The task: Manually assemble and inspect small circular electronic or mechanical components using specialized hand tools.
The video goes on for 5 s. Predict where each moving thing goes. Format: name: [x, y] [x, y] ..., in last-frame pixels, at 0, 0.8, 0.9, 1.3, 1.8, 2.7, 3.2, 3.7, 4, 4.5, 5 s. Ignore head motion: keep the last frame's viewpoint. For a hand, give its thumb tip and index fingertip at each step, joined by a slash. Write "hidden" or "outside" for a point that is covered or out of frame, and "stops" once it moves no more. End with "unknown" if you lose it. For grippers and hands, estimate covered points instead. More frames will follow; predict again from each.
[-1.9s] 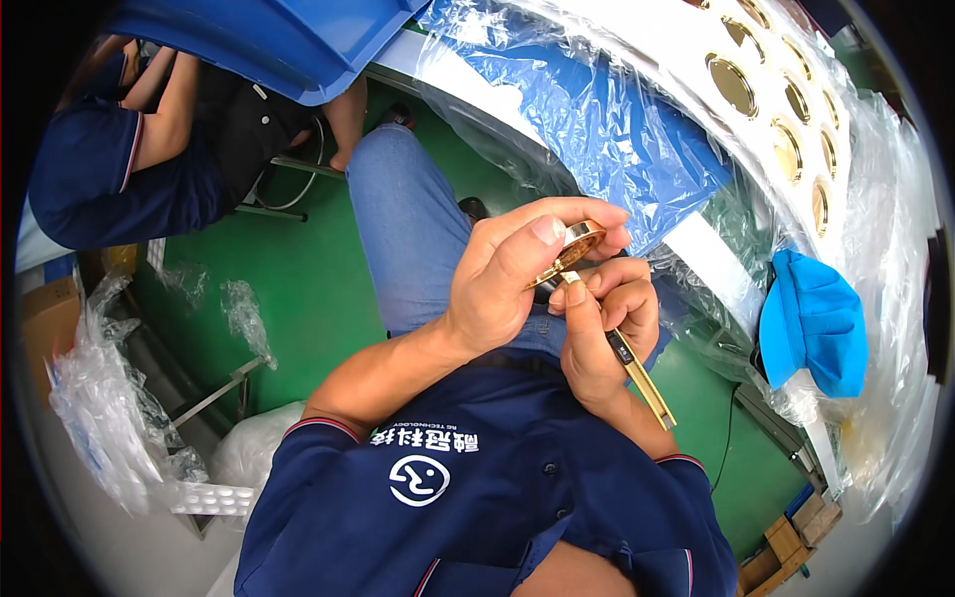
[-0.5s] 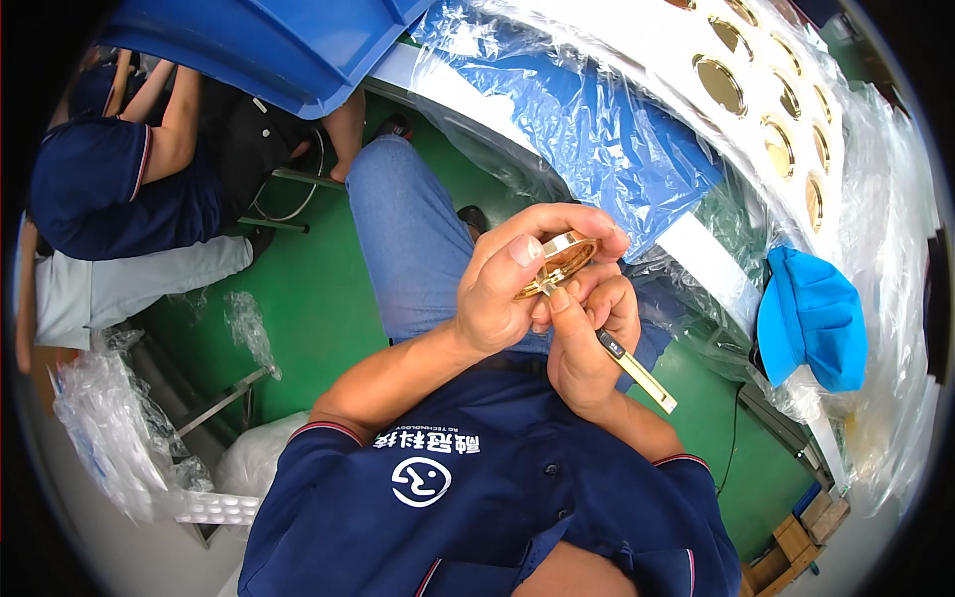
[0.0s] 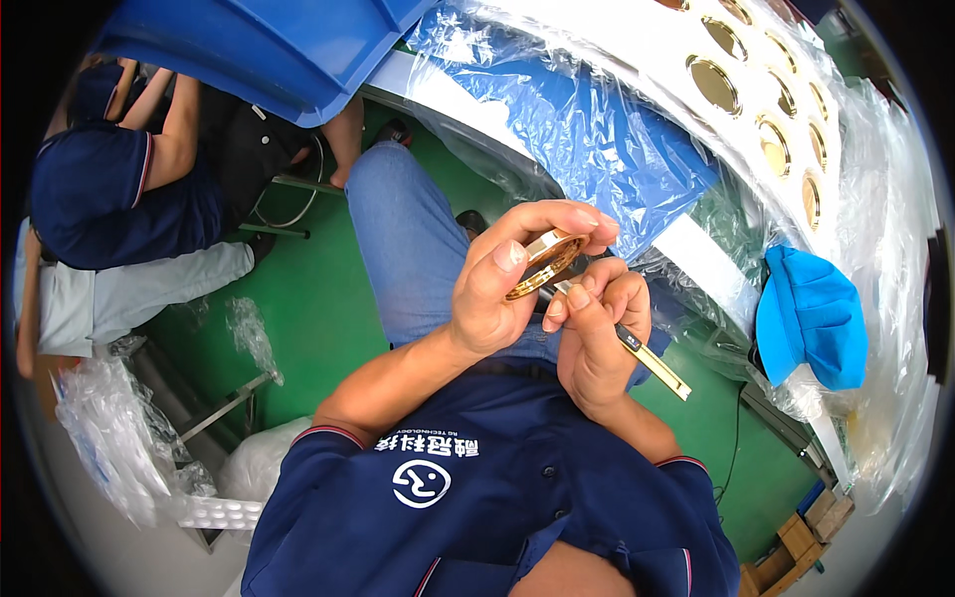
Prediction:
round gold metal lid: [546, 264] outside hidden hidden hidden hidden hidden hidden hidden hidden hidden
round gold metal lid: [713, 84] [713, 84] [713, 84] [713, 84] [713, 84] [713, 84] [713, 98] [722, 113] [734, 104] [759, 85] [795, 59]
gold and black utility knife: [630, 345] [592, 340] [593, 338] [570, 321] [563, 316] [559, 299] [561, 293] [565, 293] [568, 294] [575, 295] [573, 306]
right hand: [578, 292]/[608, 309] [528, 301]/[557, 312] [529, 300]/[558, 311] [515, 296]/[544, 306] [514, 299]/[538, 302] [531, 293]/[540, 289] [534, 287]/[543, 284] [535, 287]/[545, 285] [537, 287]/[547, 286] [541, 286]/[551, 288] [531, 293]/[546, 296]

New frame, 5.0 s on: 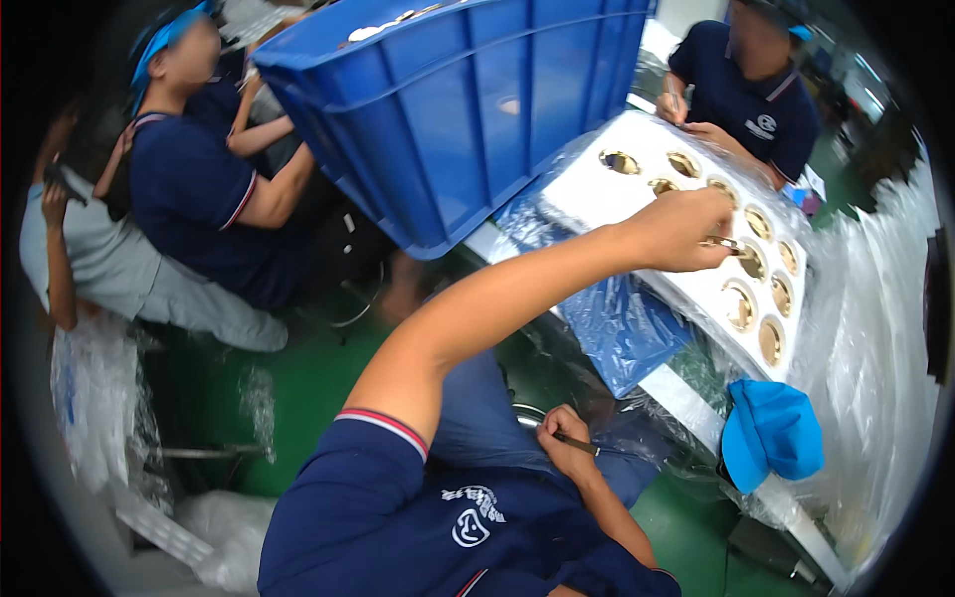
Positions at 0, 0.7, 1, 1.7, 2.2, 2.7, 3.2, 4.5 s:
round gold metal lid: [725, 245] [550, 321] [558, 344] [573, 364] [575, 377] [576, 377] [577, 379] [558, 383]
gold and black utility knife: [573, 442] [574, 454] [592, 458] [655, 453] [629, 454] [623, 456] [618, 454] [626, 451]
left hand: [722, 250]/[720, 237] [521, 298]/[559, 285] [519, 318]/[571, 296] [544, 321]/[600, 330] [556, 342]/[607, 353] [564, 348]/[607, 348] [574, 362]/[608, 349] [578, 358]/[619, 357]
right hand: [541, 428]/[553, 431] [528, 442]/[552, 447] [540, 441]/[567, 447] [612, 422]/[636, 433] [591, 414]/[615, 425] [587, 413]/[609, 426] [582, 406]/[601, 422] [596, 409]/[614, 422]

